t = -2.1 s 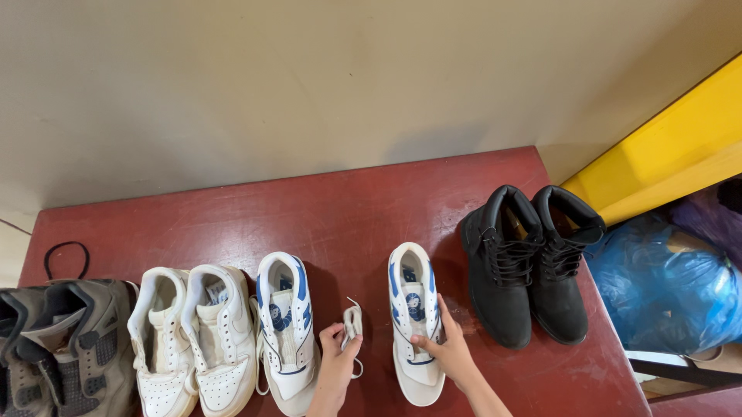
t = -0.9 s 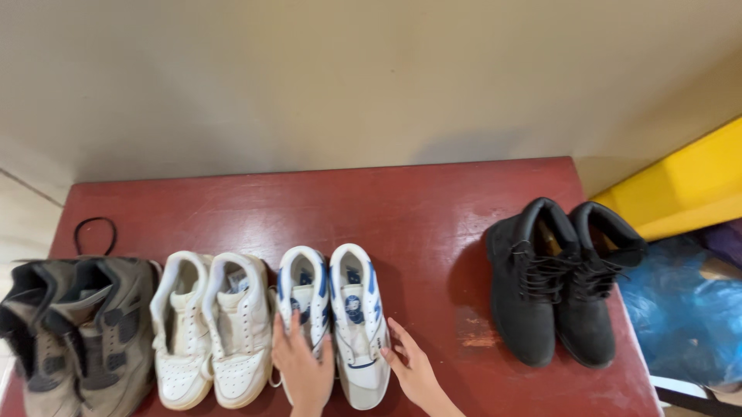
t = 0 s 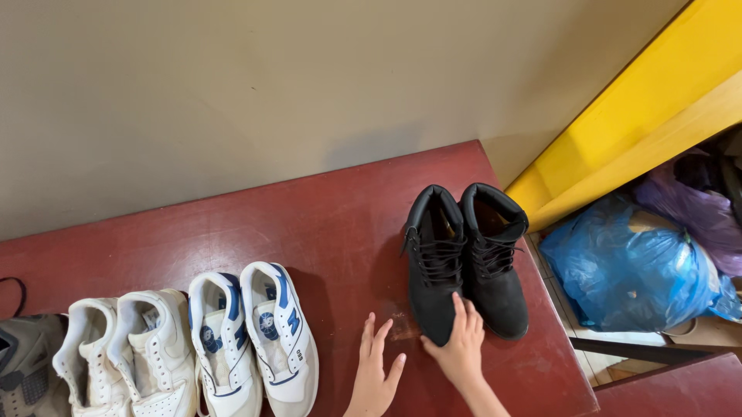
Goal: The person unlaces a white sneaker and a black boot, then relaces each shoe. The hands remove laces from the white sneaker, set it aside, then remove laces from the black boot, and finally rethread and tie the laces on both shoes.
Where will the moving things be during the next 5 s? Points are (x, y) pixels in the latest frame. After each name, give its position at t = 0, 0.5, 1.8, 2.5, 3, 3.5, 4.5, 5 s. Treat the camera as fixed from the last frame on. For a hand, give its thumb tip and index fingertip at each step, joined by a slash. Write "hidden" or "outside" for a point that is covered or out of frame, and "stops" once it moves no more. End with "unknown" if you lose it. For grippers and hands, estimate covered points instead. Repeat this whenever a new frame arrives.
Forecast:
black boot: (435, 265) (432, 270) (394, 310) (378, 328) stops
black bootlace: (438, 261) (438, 261) (438, 261) (383, 322) (381, 323) (380, 322) (379, 326) (376, 328)
left hand: (403, 356)/(388, 321) (408, 339)/(393, 310) (390, 332)/(369, 279) (368, 325)/(366, 317) (363, 313)/(365, 316) (355, 313)/(361, 322) (343, 341)/(344, 354) (355, 328)/(352, 326)
right hand: (425, 340)/(456, 293) (404, 338)/(453, 290) (400, 335)/(421, 273) (430, 305)/(423, 301) (422, 308)/(419, 313) (421, 308)/(418, 313) (433, 308)/(429, 310) (408, 315)/(408, 308)

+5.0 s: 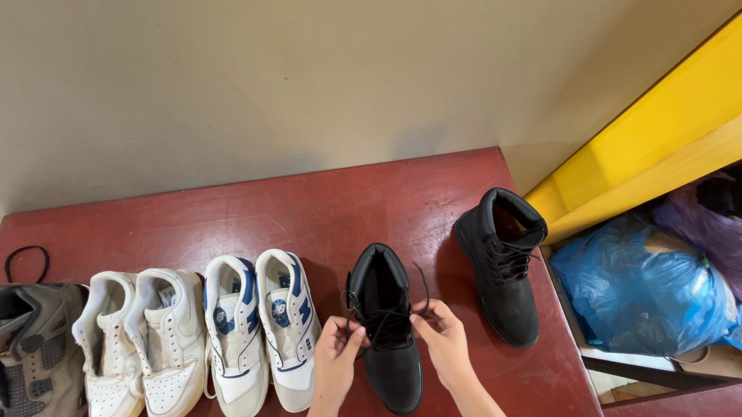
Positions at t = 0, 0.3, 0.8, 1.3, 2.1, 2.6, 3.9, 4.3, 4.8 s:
left hand: (361, 328)/(357, 326) (348, 345)/(364, 343) (349, 324)/(347, 318) (360, 329)/(360, 332) (349, 344)/(346, 350) (346, 329)/(355, 336) (366, 330)/(358, 324) (353, 340)/(350, 335) (348, 334)/(347, 338)
right hand: (413, 317)/(413, 310) (438, 317)/(437, 315) (430, 311)/(427, 310) (418, 314)/(417, 317) (424, 330)/(424, 330) (422, 319)/(419, 317) (416, 314)/(414, 308) (426, 329)/(424, 328) (426, 324)/(426, 319)

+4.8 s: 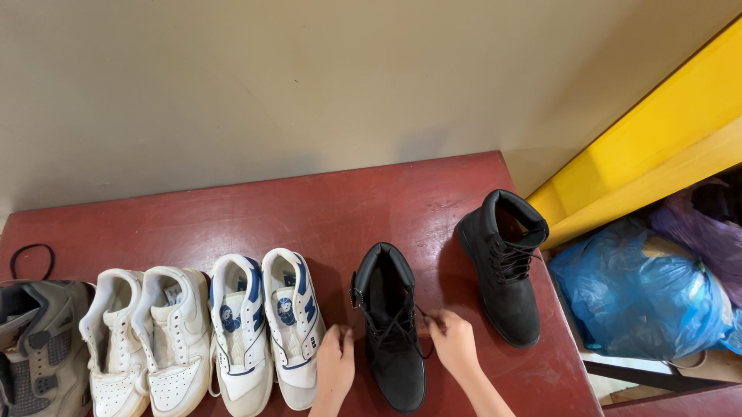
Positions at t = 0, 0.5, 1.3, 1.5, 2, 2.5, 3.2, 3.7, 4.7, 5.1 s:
left hand: (351, 331)/(349, 335) (359, 327)/(355, 319) (370, 329)/(365, 335) (374, 338)/(369, 344) (364, 338)/(359, 338) (367, 329)/(359, 328) (361, 335)/(358, 335) (369, 326)/(365, 323) (366, 333)/(361, 323) (358, 335)/(354, 324)
right hand: (428, 322)/(428, 317) (422, 318)/(422, 311) (420, 320)/(419, 323) (416, 328)/(418, 330) (424, 330)/(424, 330) (425, 324)/(423, 311) (433, 323)/(430, 314) (427, 322)/(427, 307) (403, 340)/(417, 324) (419, 315)/(418, 317)

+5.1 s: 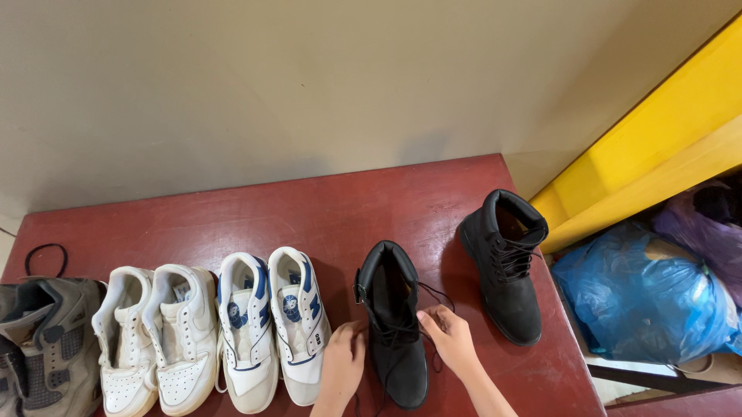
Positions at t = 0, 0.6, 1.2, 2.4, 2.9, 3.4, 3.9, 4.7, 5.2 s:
left hand: (359, 336)/(356, 325) (371, 342)/(374, 350) (306, 329)/(306, 327) (364, 363)/(365, 350) (370, 336)/(364, 328) (347, 354)/(349, 344) (378, 338)/(375, 345) (353, 349)/(340, 328) (349, 341)/(346, 343)
right hand: (420, 315)/(419, 318) (422, 340)/(428, 340) (477, 329)/(476, 319) (458, 329)/(459, 320) (426, 325)/(427, 320) (437, 317)/(443, 308) (415, 328)/(418, 332) (466, 325)/(478, 308) (446, 327)/(443, 322)

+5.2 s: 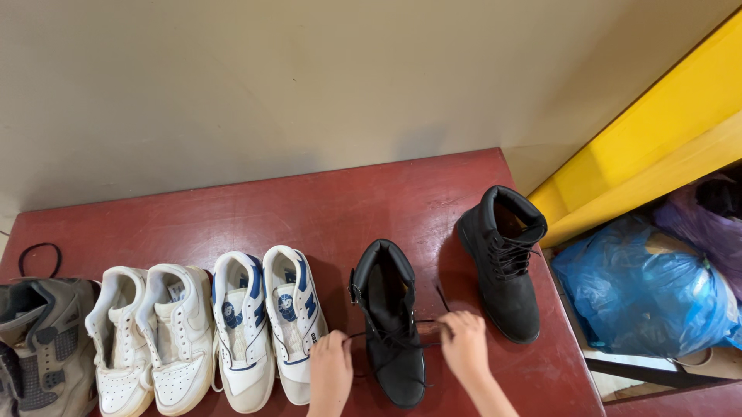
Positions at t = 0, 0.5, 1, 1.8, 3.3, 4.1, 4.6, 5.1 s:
left hand: (349, 340)/(345, 342) (367, 340)/(361, 338) (370, 339)/(363, 329) (362, 341)/(361, 339) (317, 321)/(332, 322) (378, 350)/(375, 353) (365, 339)/(361, 339) (363, 338)/(361, 338)
right hand: (446, 325)/(443, 321) (426, 332)/(426, 325) (423, 330)/(426, 318) (417, 336)/(419, 320) (433, 327)/(429, 328) (433, 332)/(434, 333) (441, 329)/(444, 320) (438, 329)/(436, 319)

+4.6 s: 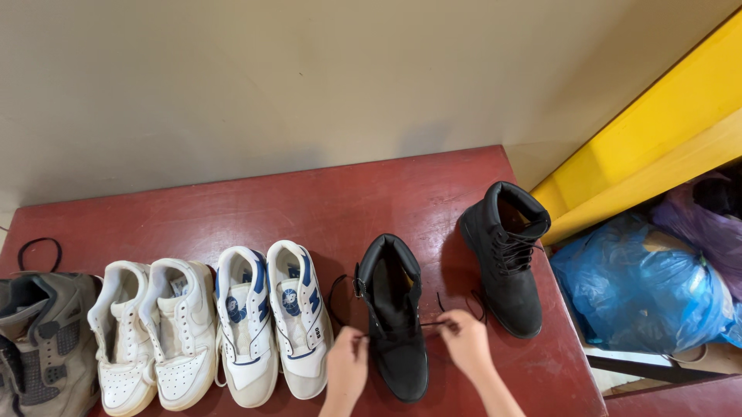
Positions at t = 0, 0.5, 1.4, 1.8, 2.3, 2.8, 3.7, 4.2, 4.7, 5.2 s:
left hand: (363, 337)/(360, 337) (361, 336)/(359, 337) (339, 335)/(334, 327) (374, 342)/(369, 334) (370, 342)/(363, 321) (357, 337)/(343, 314) (364, 340)/(362, 338) (326, 333)/(316, 315) (365, 346)/(363, 344) (320, 341)/(328, 352)
right hand: (438, 327)/(441, 318) (435, 328)/(433, 317) (476, 310)/(476, 301) (426, 330)/(425, 325) (437, 331)/(440, 316) (453, 326)/(456, 305) (423, 352)/(422, 335) (436, 330)/(440, 322) (434, 332)/(433, 326) (434, 327)/(434, 325)

